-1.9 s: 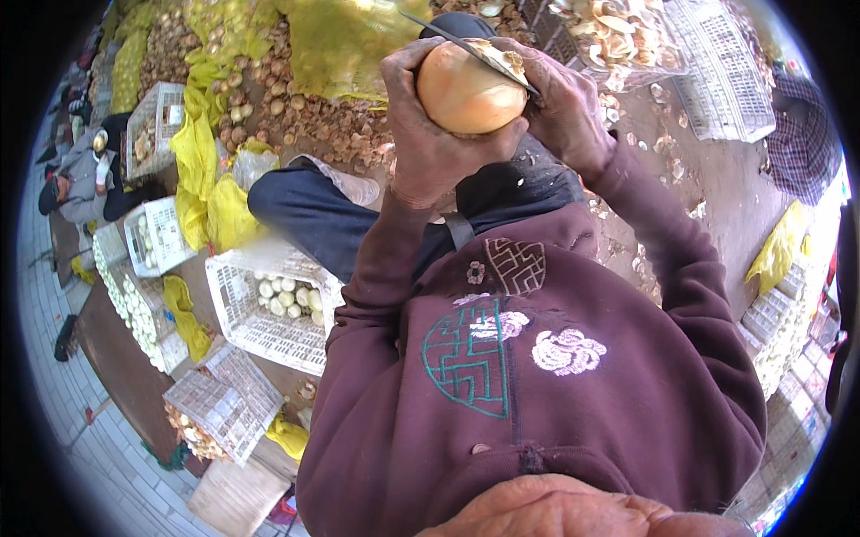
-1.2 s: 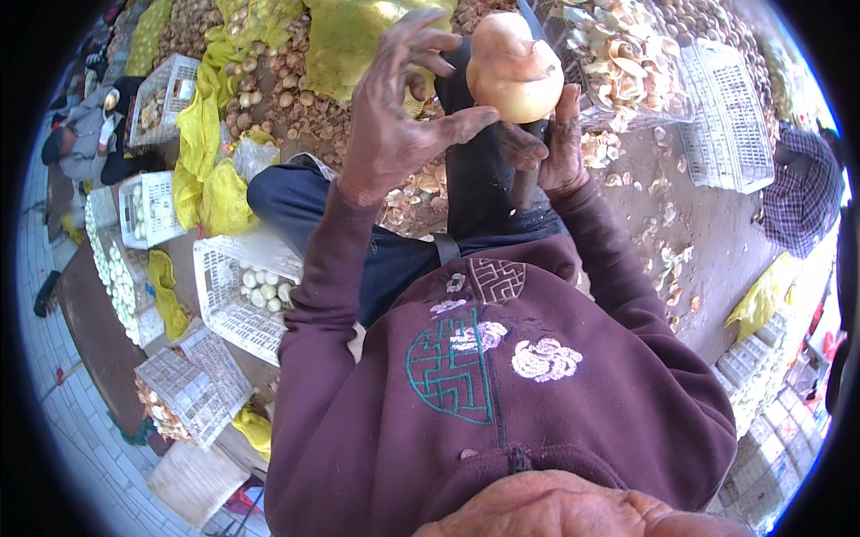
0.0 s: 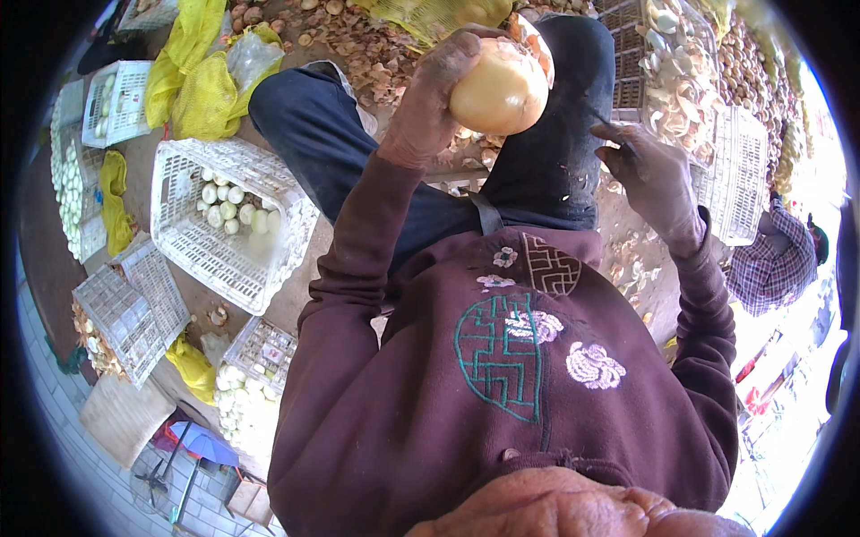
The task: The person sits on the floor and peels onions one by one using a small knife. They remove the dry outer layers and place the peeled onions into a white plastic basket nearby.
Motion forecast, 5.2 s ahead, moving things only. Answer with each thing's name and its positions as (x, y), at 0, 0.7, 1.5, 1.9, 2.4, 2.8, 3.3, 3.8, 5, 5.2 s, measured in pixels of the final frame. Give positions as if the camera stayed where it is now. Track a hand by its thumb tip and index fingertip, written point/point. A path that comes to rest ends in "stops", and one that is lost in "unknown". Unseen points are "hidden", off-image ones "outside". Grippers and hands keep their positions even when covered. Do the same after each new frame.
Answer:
large yellow onion: (499, 87) (505, 63) (515, 116) (542, 123) (575, 120) (638, 104) (559, 78) (521, 90) (491, 106) (500, 100)
curved peeling knife: (615, 137) (597, 132) (580, 129) (584, 109) (672, 114) (738, 122) (633, 113) (587, 126) (551, 87) (550, 81)
left hand: (470, 52)/(506, 45) (540, 69)/(505, 29) (482, 72)/(535, 70) (484, 84)/(553, 81) (597, 102)/(584, 85) (644, 123)/(633, 75) (562, 120)/(573, 37) (538, 131)/(523, 47) (522, 129)/(485, 81) (519, 122)/(493, 79)
right hand: (601, 153)/(598, 130) (585, 141)/(583, 130) (592, 140)/(583, 109) (548, 147)/(550, 131) (573, 134)/(582, 106) (718, 108)/(698, 108) (605, 160)/(602, 142) (568, 171)/(565, 166) (527, 123)/(518, 103) (524, 118)/(518, 118)

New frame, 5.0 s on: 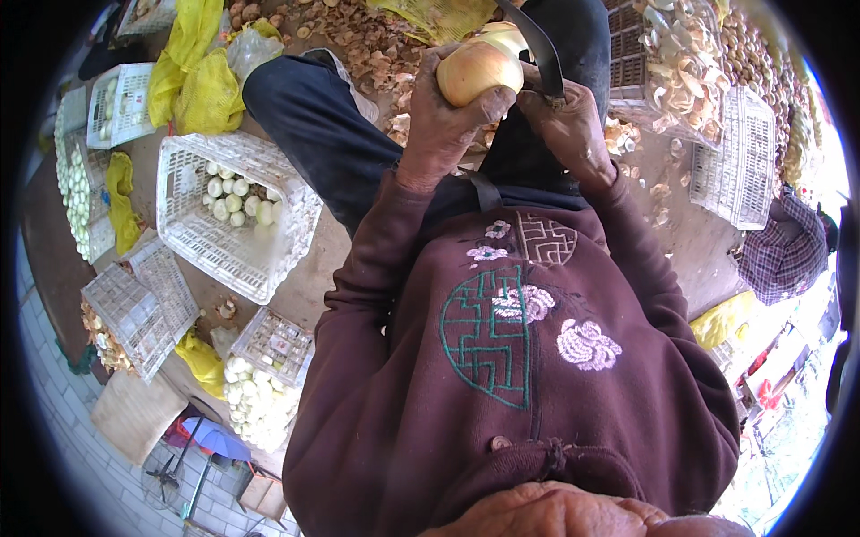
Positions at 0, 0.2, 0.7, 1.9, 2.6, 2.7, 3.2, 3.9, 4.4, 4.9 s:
large yellow onion: (480, 74) (489, 68) (503, 67) (569, 93) (558, 96) (552, 97) (572, 88) (651, 37) (632, 79) (636, 104)
curved peeling knife: (543, 56) (541, 50) (579, 50) (646, 90) (634, 83) (634, 75) (673, 83) (774, 123) (679, 81) (686, 111)
left hand: (512, 94)/(473, 52) (509, 87)/(482, 49) (530, 105)/(501, 64) (582, 113)/(560, 64) (567, 114)/(550, 67) (563, 115)/(548, 68) (575, 104)/(559, 57) outside/(656, 30) (645, 69)/(625, 50) (644, 82)/(631, 72)
right hand: (520, 93)/(510, 74) (517, 89)/(512, 90) (535, 75)/(528, 54) (605, 111)/(598, 87) (592, 96)/(592, 83) (587, 90)/(585, 77) (612, 88)/(612, 78) (752, 109)/(739, 111) (620, 102)/(626, 70) (616, 123)/(630, 93)

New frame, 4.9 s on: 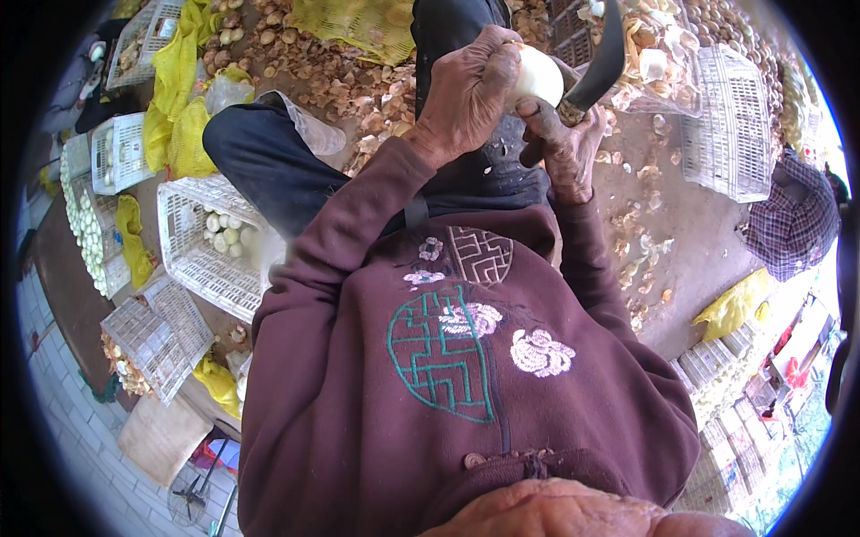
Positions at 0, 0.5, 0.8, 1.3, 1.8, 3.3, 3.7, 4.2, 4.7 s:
large yellow onion: (532, 79) (524, 82) (525, 87) (639, 96) (234, 168) hidden hidden hidden hidden
curved peeling knife: (602, 70) (571, 65) (580, 66) (609, 152) outside outside outside stops
left hand: (520, 51)/(520, 45) (513, 58)/(514, 57) (498, 64)/(497, 47) outside (224, 185)/(234, 154) outside (345, 13)/(338, 13) (319, 23)/(310, 21) (341, 72)/(334, 78)
right hand: (512, 106)/(534, 69) (510, 99)/(530, 62) (532, 101)/(530, 81) (661, 131)/(647, 101) (374, 63)/(387, 38) outside outside stops

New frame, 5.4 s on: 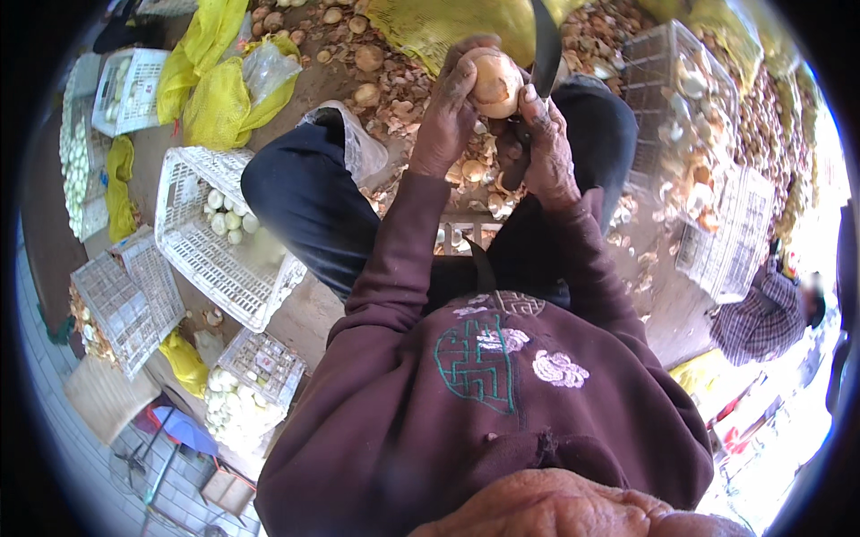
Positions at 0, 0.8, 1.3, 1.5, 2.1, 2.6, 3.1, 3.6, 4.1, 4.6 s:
curved peeling knife: (544, 62) (592, 194) (549, 228) (523, 223) (554, 221) (619, 219) (677, 210) (652, 225) (577, 231) (573, 235)
brown-skinned onion: (490, 82) (495, 181) (502, 211) (500, 213) (549, 219) (619, 251) (653, 240) (565, 211) (503, 196) (504, 213)
left hand: (459, 62)/(487, 42) (491, 208)/(499, 149) (512, 255)/(510, 183) (498, 237)/(508, 192) (564, 259)/(566, 208) (620, 288)/(631, 231) (636, 270)/(665, 209) (567, 259)/(579, 170) (521, 242)/(511, 154) (519, 242)/(516, 173)
right hand: (521, 95)/(503, 87) (554, 247)/(567, 211) (551, 256)/(562, 229) (553, 258)/(558, 228) (576, 259)/(584, 235) (642, 241)/(656, 226) (641, 247)/(632, 217) (603, 258)/(613, 225) (590, 261)/(596, 247) (583, 260)/(585, 255)

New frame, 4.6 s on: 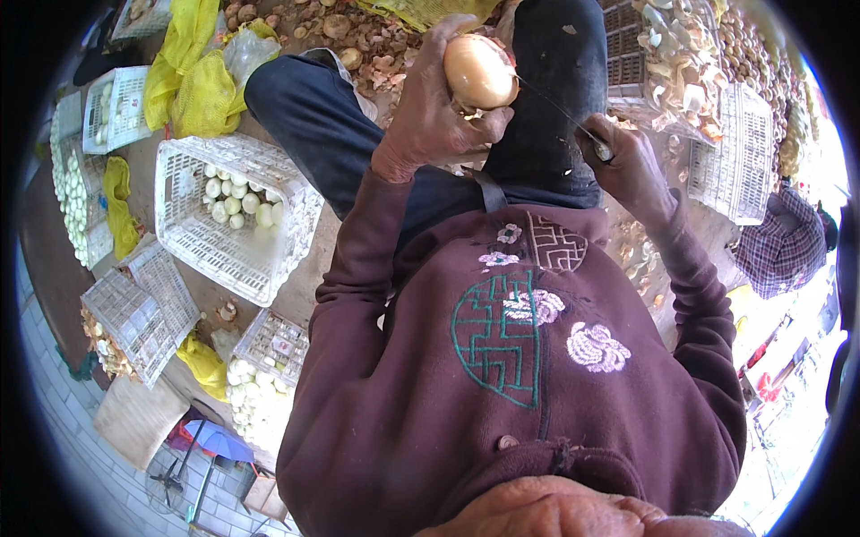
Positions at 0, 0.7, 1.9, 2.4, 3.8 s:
curved peeling knife: (567, 115) (569, 108) (706, 116) (746, 95) (661, 97)
brown-skinned onion: (480, 71) (487, 87) (593, 93) (636, 99) (543, 71)
left hand: (505, 104)/(479, 28) (508, 101)/(511, 71) (599, 77)/(604, 94) (631, 99)/(637, 80) (551, 109)/(557, 31)
right hand: (584, 140)/(585, 134) (594, 125)/(593, 107) (613, 127)/(608, 85) (720, 82)/(710, 95) (640, 136)/(642, 123)

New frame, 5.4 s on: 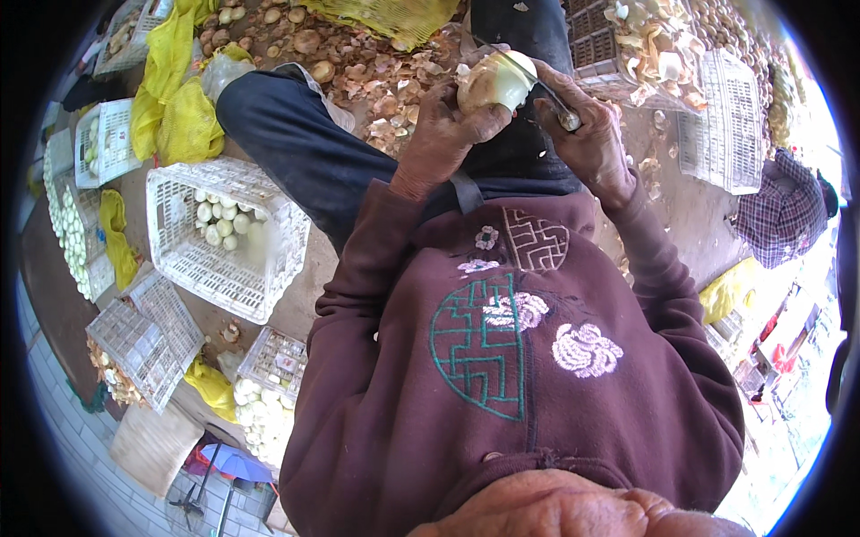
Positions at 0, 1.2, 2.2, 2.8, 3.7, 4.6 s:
curved peeling knife: (543, 89) (649, 64) (631, 58) (662, 73) (677, 89) (641, 177)
brown-skinned onion: (496, 83) (579, 73) (594, 70) (612, 86) (616, 107) (673, 136)
left hand: (503, 116)/(498, 76) (611, 92)/(583, 56) (630, 96)/(608, 35) (616, 74)/(611, 53) (602, 119)/(611, 61) (698, 23)/outside
right hand: (546, 113)/(532, 63) (584, 85)/(582, 72) (598, 103)/(586, 85) (639, 98)/(590, 70) (626, 118)/(605, 98) (694, 143)/(655, 108)

